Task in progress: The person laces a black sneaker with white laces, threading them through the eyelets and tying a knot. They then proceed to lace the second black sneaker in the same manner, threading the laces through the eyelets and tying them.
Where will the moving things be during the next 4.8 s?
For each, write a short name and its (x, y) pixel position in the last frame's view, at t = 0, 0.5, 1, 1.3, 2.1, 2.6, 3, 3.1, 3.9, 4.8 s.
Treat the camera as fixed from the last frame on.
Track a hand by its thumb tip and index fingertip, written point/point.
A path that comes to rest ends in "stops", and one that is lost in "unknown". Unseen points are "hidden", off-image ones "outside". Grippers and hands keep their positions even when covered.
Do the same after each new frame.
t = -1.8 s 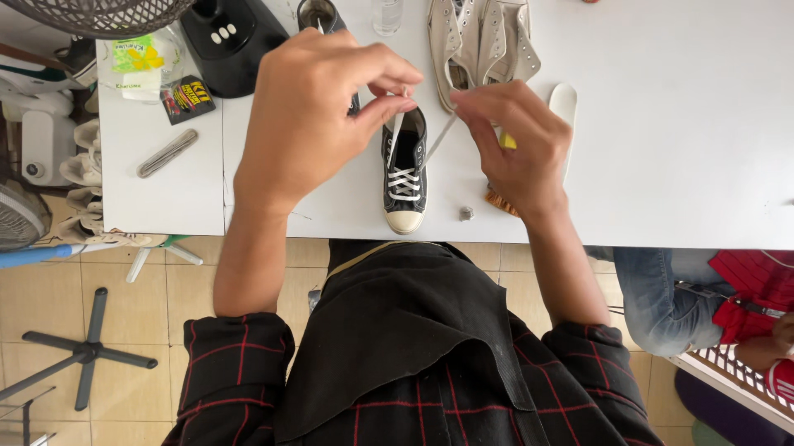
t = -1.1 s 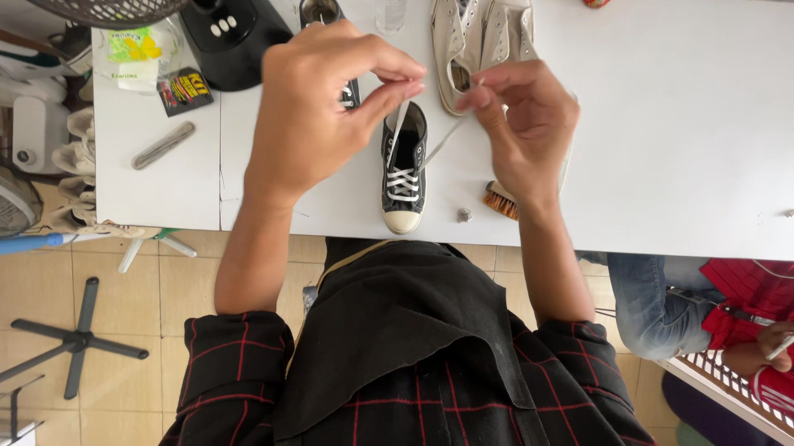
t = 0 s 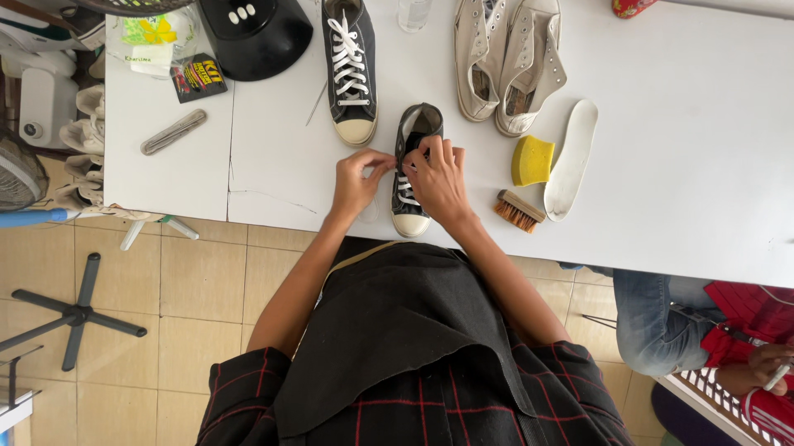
white shoelace: (406, 186) (413, 181) (413, 181) (413, 180) (407, 182) (414, 181) (385, 169) (383, 167) (420, 172) (417, 190)
left hand: (392, 160)/(392, 156) (337, 191)/(342, 180) (400, 169)/(397, 160) (384, 160)/(388, 164) (381, 162)/(386, 162) (386, 164)/(381, 166) (383, 185)/(379, 156) (380, 178)/(379, 153) (432, 195)/(436, 168) (425, 158)/(421, 163)
right hand: (405, 167)/(413, 167) (438, 180)/(440, 169) (436, 180)/(437, 178) (443, 169)/(438, 180) (419, 172)/(421, 172) (435, 144)/(441, 148) (389, 180)/(390, 174) (390, 177)/(389, 174) (446, 178)/(444, 171) (446, 164)/(447, 156)

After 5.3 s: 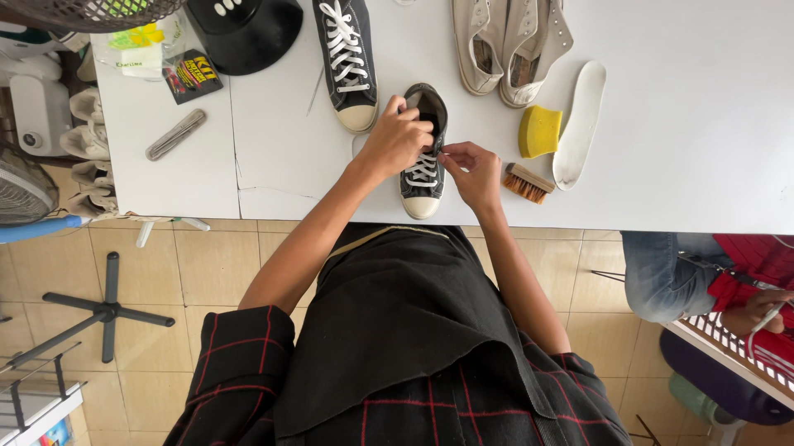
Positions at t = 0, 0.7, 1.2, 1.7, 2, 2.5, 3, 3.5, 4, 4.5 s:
left hand: (426, 142)/(422, 149) (424, 172)/(421, 172) (394, 160)/(407, 143) (380, 163)/(389, 156) (404, 171)/(411, 175) (434, 121)/(437, 119) (433, 100)/(441, 104) (396, 140)/(401, 135) stops
right hand: (438, 157)/(443, 148) (480, 163)/(482, 140) (459, 159)/(459, 142) (466, 173)/(461, 163) (469, 178)/(456, 178) (464, 119)/(470, 107) (476, 108)/(477, 102) (430, 136)/(427, 143) (407, 137)/(414, 139) (411, 138)/(414, 138)

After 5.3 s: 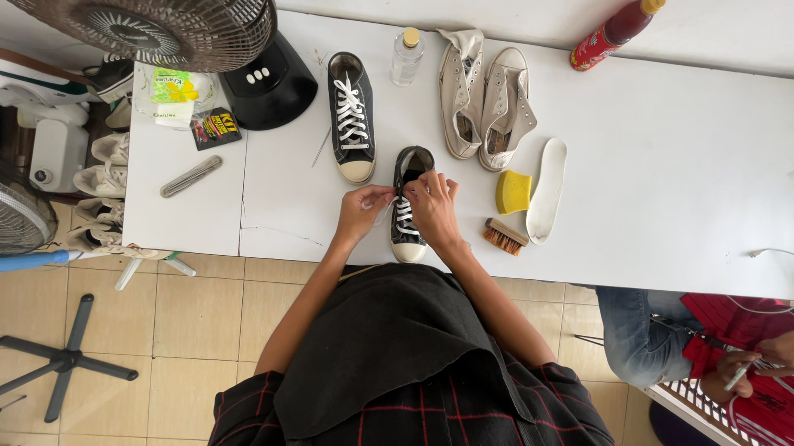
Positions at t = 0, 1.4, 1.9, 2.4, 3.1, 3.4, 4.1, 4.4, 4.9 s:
white shoelace: (404, 214) (411, 212) (395, 201) (413, 212) stops
left hand: (393, 195)/(395, 188) (384, 191)/(383, 195) (383, 193)/(385, 180) (435, 191)/(433, 191) (430, 191)/(418, 191) (421, 191)/(410, 192) (421, 189)/(418, 195) (417, 201)/(428, 186) (392, 197)/(393, 190)
right hand: (406, 191)/(408, 191) (432, 179)/(435, 181) (396, 196)/(394, 196) (450, 176)/(449, 172) (441, 159)/(425, 163) (445, 159)/(432, 184) (429, 201)/(434, 195) (454, 202)/(454, 199) (429, 202)/(433, 193)

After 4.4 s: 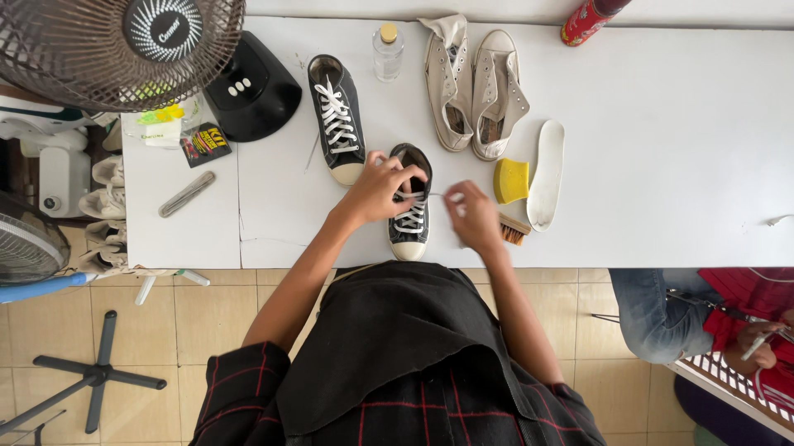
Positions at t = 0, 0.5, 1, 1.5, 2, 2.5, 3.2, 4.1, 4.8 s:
left hand: (410, 200)/(419, 185) (384, 199)/(385, 191) (370, 189)/(375, 195) (404, 167)/(406, 161) (403, 170)/(407, 167) (388, 202)/(384, 184) (391, 193)/(388, 182) (394, 196)/(387, 186) (381, 207)/(397, 188)
right hand: (447, 198)/(447, 195) (422, 200)/(425, 191) (444, 197)/(437, 197) (418, 170)/(441, 143) (421, 170)/(428, 162) (410, 188)/(405, 184) (397, 186)/(400, 186) (416, 202)/(415, 191) (394, 224)/(387, 225)

